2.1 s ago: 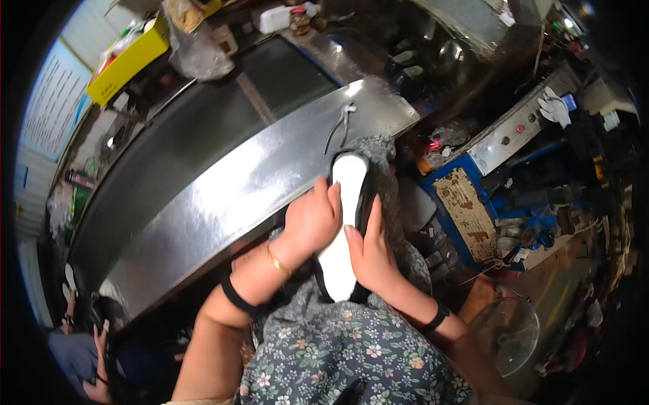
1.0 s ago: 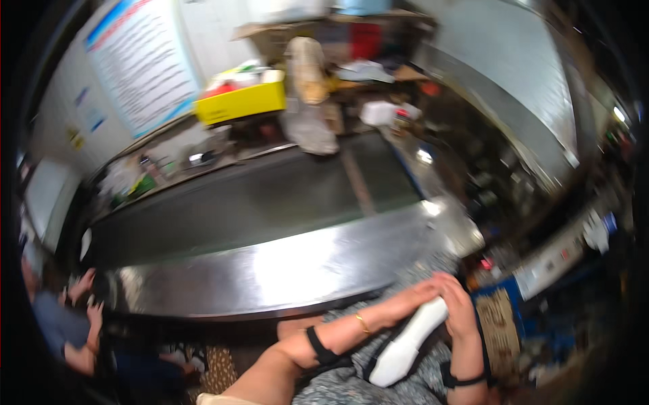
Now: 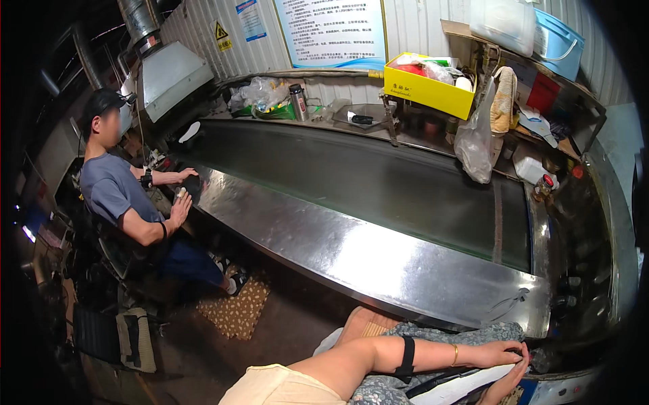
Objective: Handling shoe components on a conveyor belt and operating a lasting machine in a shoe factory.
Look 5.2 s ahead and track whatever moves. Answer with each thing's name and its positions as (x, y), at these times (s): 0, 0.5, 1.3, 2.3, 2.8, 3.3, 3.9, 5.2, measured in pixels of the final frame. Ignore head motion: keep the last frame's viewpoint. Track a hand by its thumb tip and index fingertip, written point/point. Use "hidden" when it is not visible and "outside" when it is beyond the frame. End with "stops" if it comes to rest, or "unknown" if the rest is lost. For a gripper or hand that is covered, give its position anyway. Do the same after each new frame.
black leather shoe with white insole: (464, 384) (465, 383) outside (563, 256) stops
left hand: (516, 360)/(523, 349) (517, 358)/(525, 349) (484, 391)/(496, 383) (465, 289)/(473, 277) (471, 289)/(479, 277) (410, 303)/(422, 293) (416, 301)/(427, 292) (416, 301)/(427, 291)
right hand: (525, 362)/(523, 347) (527, 360)/(524, 347) outside (511, 271)/(510, 262) (479, 339)/(480, 338) (476, 349)/(478, 348) (481, 346)/(482, 345) (481, 346)/(482, 344)

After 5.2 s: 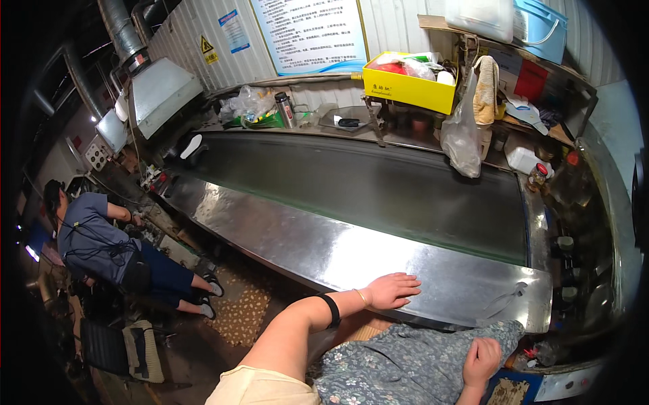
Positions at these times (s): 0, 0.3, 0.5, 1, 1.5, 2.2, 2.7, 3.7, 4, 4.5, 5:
black leather shoe with white insole: hidden hidden hidden hidden hidden (209, 196) (269, 216) (485, 371) (470, 396) (499, 382) (492, 384)
left hand: (408, 301)/(418, 291) (407, 301)/(418, 290) (407, 301)/(419, 290) (407, 300)/(418, 289) (407, 300)/(418, 289) (387, 289)/(398, 275) (295, 195)/(278, 190) (453, 392)/(489, 348) (495, 382)/(519, 340) (489, 374)/(509, 335) (493, 368)/(512, 342)
right hand: (476, 345)/(477, 343) (475, 345)/(476, 342) (474, 346)/(476, 343) (474, 347)/(475, 343) (474, 346)/(476, 343) (476, 346)/(477, 343) (474, 339)/(475, 337) (546, 339)/(549, 328) (511, 365)/(517, 353) (504, 363)/(516, 346) (483, 391)/(483, 384)

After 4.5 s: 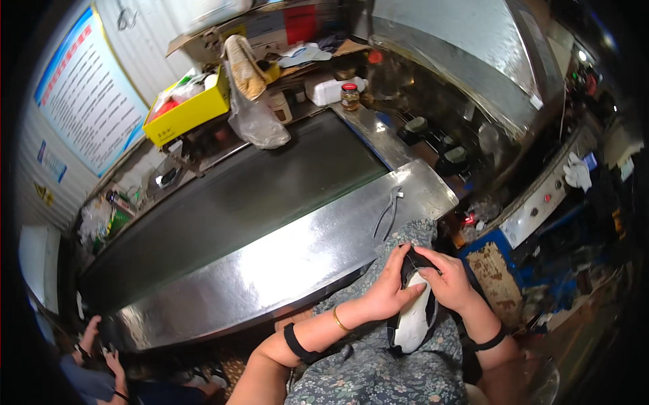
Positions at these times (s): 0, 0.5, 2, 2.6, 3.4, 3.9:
black leather shoe with white insole: (413, 304) (420, 303) (405, 302) (412, 306) (400, 312) (444, 314)
left hand: (422, 287)/(407, 244) (417, 282)/(415, 248) (380, 267)/(398, 265) (415, 266)/(425, 257) (416, 265)/(421, 253) (457, 339)/(463, 279)
right hand: (422, 271)/(419, 249) (439, 298)/(433, 292) (411, 308)/(429, 282) (420, 265)/(407, 260) (426, 265)/(416, 251) (483, 269)/(457, 254)

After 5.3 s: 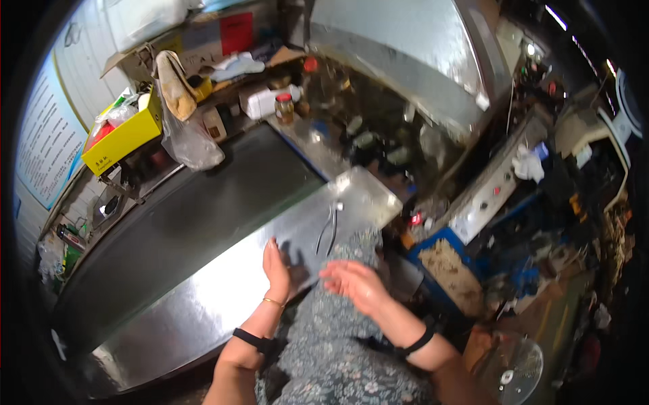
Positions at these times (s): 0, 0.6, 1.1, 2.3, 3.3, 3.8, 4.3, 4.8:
black leather shoe with white insole: hidden hidden hidden (137, 345) (186, 317) (387, 326) (385, 343) (381, 332)
left hand: (290, 253)/(284, 242) (316, 328)/(310, 300) (337, 334)/(334, 313) (208, 323)/(194, 313) (206, 342)/(176, 327) (355, 371)/(327, 329) (369, 287)/(384, 291) (382, 327)/(370, 283)
right hand: (334, 271)/(325, 267) (310, 352)/(295, 320) (318, 326)/(303, 313) (345, 286)/(343, 282) (340, 284)/(340, 279) (463, 270)/(443, 238) (388, 335)/(388, 301) (379, 320)/(374, 294)

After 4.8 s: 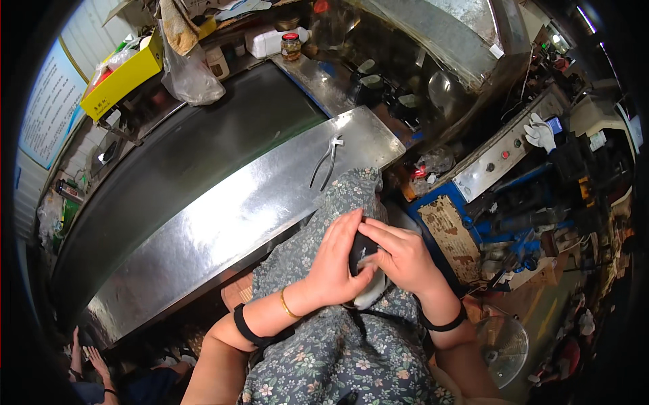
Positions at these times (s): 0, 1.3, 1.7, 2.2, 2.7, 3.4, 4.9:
black leather shoe with white insole: (367, 265) (360, 262) (346, 252) (354, 239) (312, 245) (545, 239) (581, 219)
left hand: (371, 267)/(361, 212) (357, 243)/(353, 208) (337, 224)/(320, 213) (338, 249)/(326, 228) (293, 219)/(304, 219) (294, 211)/(289, 188) (293, 202)/(287, 182)
right hand: (368, 257)/(364, 225) (365, 266)/(376, 245) (348, 264)/(370, 236) (359, 255)/(379, 229) (350, 243)/(348, 222) (534, 261)/(551, 248) (553, 222)/(569, 216)

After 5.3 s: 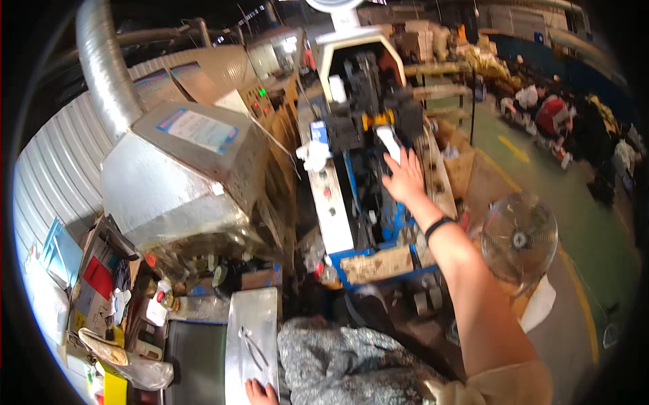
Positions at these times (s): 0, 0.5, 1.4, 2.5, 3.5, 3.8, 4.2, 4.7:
black leather shoe with white insole: (390, 147) (385, 141) (376, 122) (375, 120) (377, 122) (382, 132) (389, 150) (346, 215)
left hand: (269, 385)/(254, 380) (264, 386)/(251, 381) (268, 386)/(254, 381) (273, 388)/(256, 383) (271, 386)/(255, 381) (272, 386)/(256, 382) (265, 375)/(261, 371) (306, 323)/(307, 307)
right hand: (385, 178)/(388, 154) (378, 170)/(380, 148) (372, 145)/(375, 126) (372, 137)/(382, 116) (373, 139)/(380, 118) (379, 158)/(389, 134) (394, 173)/(398, 143) (371, 266)/(381, 219)

